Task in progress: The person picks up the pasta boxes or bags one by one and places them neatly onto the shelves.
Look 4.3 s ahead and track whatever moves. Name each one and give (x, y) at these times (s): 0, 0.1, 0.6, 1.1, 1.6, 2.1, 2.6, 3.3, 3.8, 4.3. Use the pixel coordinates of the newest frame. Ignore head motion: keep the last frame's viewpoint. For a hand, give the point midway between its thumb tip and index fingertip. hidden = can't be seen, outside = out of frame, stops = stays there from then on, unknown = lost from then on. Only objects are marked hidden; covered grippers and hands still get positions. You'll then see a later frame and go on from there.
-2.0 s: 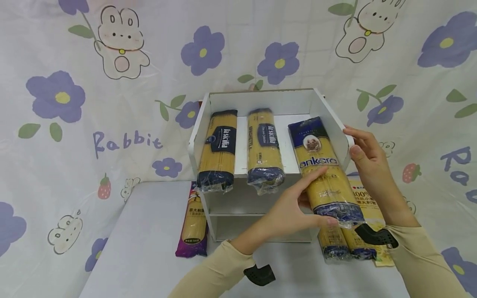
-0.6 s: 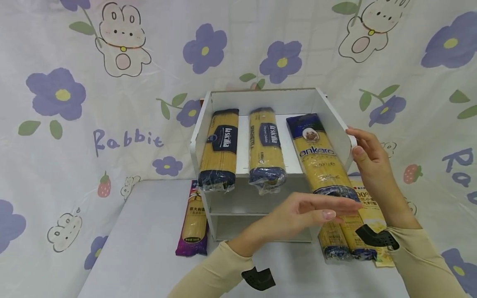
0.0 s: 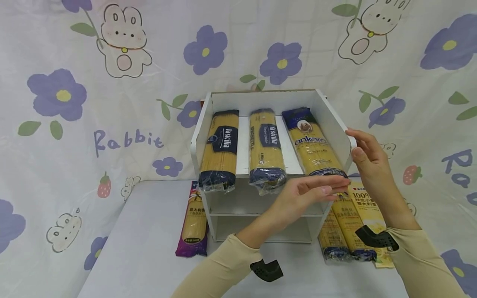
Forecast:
purple-edged spaghetti bag: (195, 215) (195, 215) (195, 215) (195, 215) (195, 215) (195, 215) (195, 214) (194, 214) (181, 196) (164, 170)
left hand: (332, 181) (333, 184) (289, 248) (171, 193) (193, 213) (200, 222) (202, 217) (202, 219) (191, 207) (178, 197)

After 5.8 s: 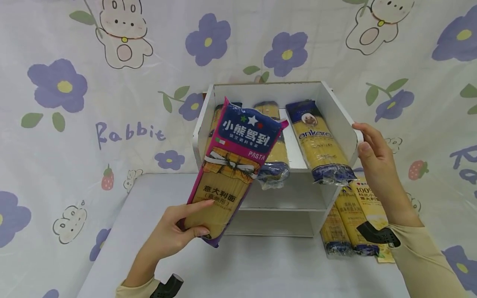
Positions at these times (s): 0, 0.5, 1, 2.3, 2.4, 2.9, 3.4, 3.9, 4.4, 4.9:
purple-edged spaghetti bag: (232, 172) (252, 194) (263, 214) (253, 217) (252, 216) (241, 209) (233, 205) (227, 199) stops
left hand: (218, 212) (226, 222) (231, 228) (234, 229) (234, 228) (233, 224) (233, 219) (232, 212) (234, 210) (235, 214)

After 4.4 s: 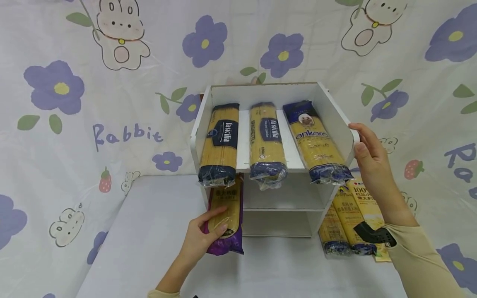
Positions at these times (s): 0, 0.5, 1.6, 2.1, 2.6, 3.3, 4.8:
purple-edged spaghetti bag: (227, 199) (227, 198) (227, 191) (228, 187) stops
left hand: (232, 211) (234, 215) (240, 235) (240, 228) (241, 225) (192, 156) (207, 138)
right hand: (346, 135) (346, 135) (347, 135) (347, 135) (346, 135) (345, 135) (345, 174)

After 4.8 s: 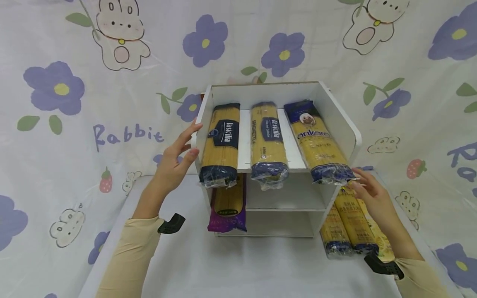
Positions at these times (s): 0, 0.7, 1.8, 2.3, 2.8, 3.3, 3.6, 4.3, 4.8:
clear spaghetti bag with navy olive-print ends: (332, 217) (330, 217) (338, 222) (342, 223) (347, 212) (368, 180) (380, 166) (381, 163) (364, 178)
right hand: (347, 174) (326, 217) (330, 213) (332, 219) (336, 216) (354, 200) (361, 195) (364, 206) (360, 219)

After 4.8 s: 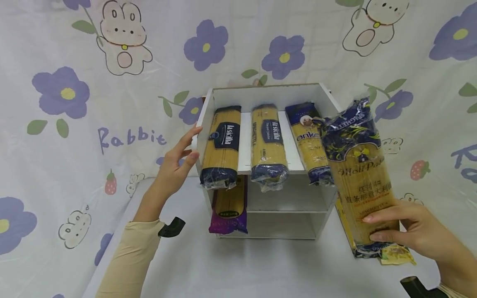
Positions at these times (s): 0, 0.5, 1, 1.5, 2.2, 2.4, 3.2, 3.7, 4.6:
clear spaghetti bag with navy olive-print ends: (363, 180) (312, 203) (281, 220) (279, 226) (281, 213) (280, 210) (277, 207) stops
right hand: (361, 221) (331, 230) (311, 234) (306, 238) (289, 224) (284, 220) (277, 212) (275, 221) (281, 227)

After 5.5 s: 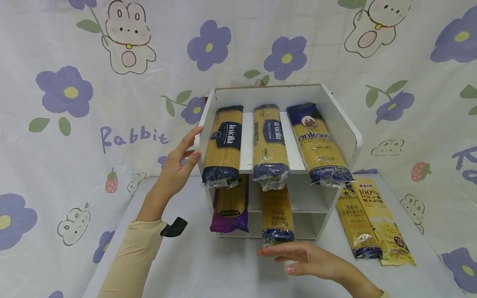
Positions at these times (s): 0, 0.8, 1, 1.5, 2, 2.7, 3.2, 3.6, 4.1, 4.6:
right hand: (274, 247) (303, 265) (323, 249) (355, 217) (345, 219) (341, 218) (343, 215) (346, 212) stops

